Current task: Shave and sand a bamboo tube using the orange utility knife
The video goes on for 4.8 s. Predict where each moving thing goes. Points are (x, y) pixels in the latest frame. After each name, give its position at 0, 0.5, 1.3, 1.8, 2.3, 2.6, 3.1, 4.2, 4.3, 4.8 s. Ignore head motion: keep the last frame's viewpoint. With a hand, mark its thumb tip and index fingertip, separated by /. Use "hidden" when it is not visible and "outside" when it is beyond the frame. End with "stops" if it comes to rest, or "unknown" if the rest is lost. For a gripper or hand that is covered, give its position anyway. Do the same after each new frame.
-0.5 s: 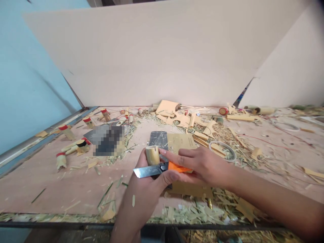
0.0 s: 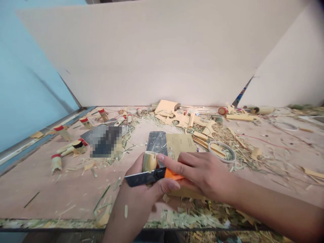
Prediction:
orange utility knife: (165, 173) (181, 130) (179, 138) (180, 147) (167, 165) (167, 164) (175, 135) (166, 162) (164, 158) (177, 136)
short bamboo tube: (150, 165) (153, 165) (161, 160) (153, 163) (151, 160) (151, 162) (150, 161) (149, 166) (147, 166) (152, 163)
left hand: (176, 175)/(161, 170) (174, 161)/(162, 164) (168, 157)/(161, 153) (167, 159)/(162, 155) (171, 158)/(163, 153) (171, 158)/(164, 155) (166, 155)/(160, 161) (168, 159)/(161, 160) (166, 157)/(160, 163) (168, 157)/(163, 161)
right hand: (175, 182)/(160, 157) (180, 136)/(179, 120) (173, 156)/(175, 153) (174, 158)/(177, 154) (173, 177)/(162, 149) (171, 178)/(163, 149) (177, 144)/(173, 128) (171, 174)/(161, 150) (171, 165)/(164, 143) (179, 143)/(174, 127)

